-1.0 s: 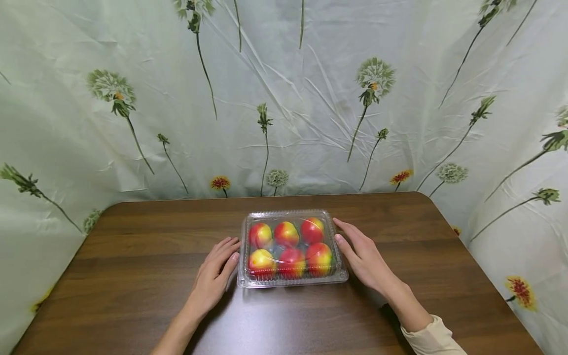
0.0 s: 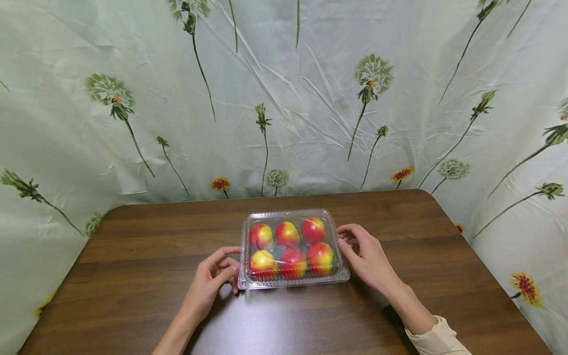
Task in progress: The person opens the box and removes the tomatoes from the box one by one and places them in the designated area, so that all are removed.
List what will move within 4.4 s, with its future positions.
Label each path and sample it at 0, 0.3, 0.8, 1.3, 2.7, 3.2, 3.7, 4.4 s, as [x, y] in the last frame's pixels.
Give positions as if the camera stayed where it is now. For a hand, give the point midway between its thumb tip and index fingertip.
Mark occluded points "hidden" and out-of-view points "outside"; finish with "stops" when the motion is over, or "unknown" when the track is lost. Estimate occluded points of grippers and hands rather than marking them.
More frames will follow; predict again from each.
left hand: [237, 260] [237, 261] [237, 262] [239, 263] [239, 279] stops

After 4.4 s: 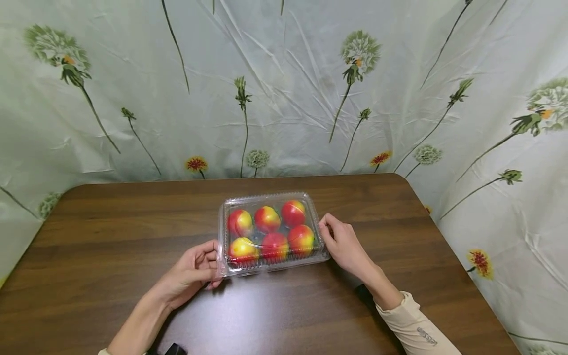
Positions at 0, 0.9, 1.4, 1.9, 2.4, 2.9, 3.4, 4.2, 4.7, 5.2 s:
right hand: [318, 230] [318, 221] [321, 216] [324, 206] [320, 194] [313, 193] [309, 197] [305, 203] stops

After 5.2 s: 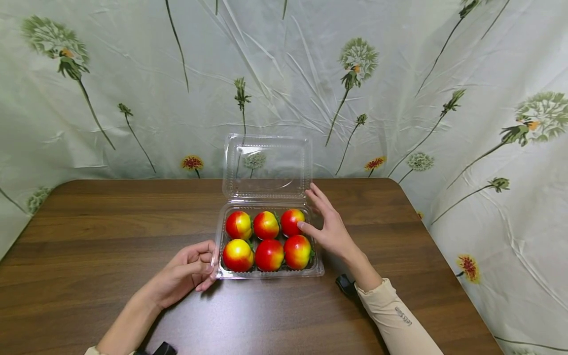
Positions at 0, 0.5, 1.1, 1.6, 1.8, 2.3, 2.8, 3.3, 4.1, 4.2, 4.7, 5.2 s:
red and yellow tomato: [297, 251] [297, 251] [297, 251] [297, 251] [297, 251] [297, 251] [297, 251] [296, 248] [298, 246] [298, 245] [310, 230] [317, 222]
left hand: [208, 268] [208, 268] [209, 266] [209, 264] [209, 259] [205, 240] [215, 238] stops
right hand: [300, 208] [297, 210] [295, 210] [296, 210] [296, 211] [296, 215] [299, 232] [296, 242] [294, 244] [295, 243] [310, 228] [320, 219]

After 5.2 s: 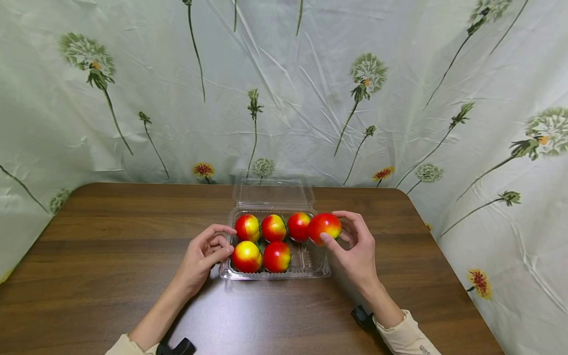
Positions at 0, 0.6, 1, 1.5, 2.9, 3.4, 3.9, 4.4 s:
red and yellow tomato: [325, 229] [330, 226] [336, 223] [344, 222] [343, 210] stops
right hand: [328, 226] [328, 224] [331, 220] [335, 217] [337, 209] [339, 203] [333, 198] [316, 206]

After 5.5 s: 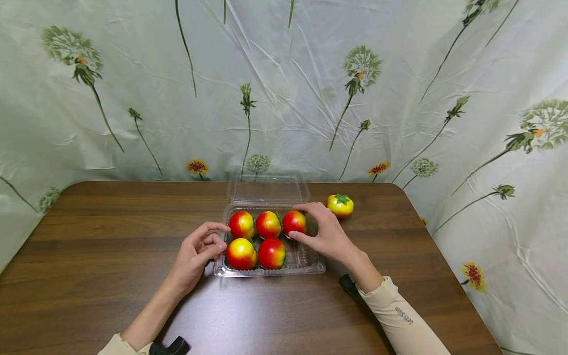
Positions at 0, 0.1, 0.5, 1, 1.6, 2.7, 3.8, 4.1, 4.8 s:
red and yellow tomato: [295, 224] [295, 224] [296, 227] [296, 227] [303, 214] [313, 208] [356, 189] [368, 191] [368, 199]
right hand: [289, 223] [288, 224] [288, 227] [288, 229] [297, 215] [305, 201] [350, 187] [363, 187] [365, 197]

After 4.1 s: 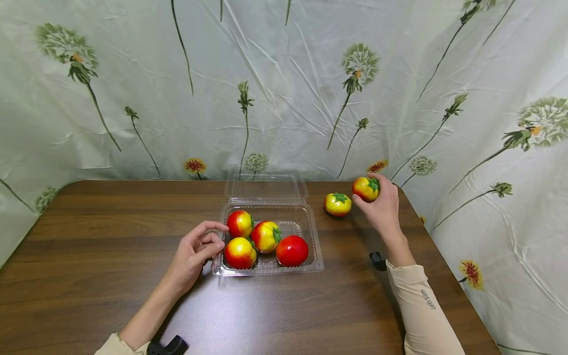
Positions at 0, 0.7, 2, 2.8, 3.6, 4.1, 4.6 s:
red and yellow tomato: [366, 189] [366, 198] stops
right hand: [361, 185] [363, 195] [347, 190] [308, 210] [293, 232] [289, 244] [289, 252]

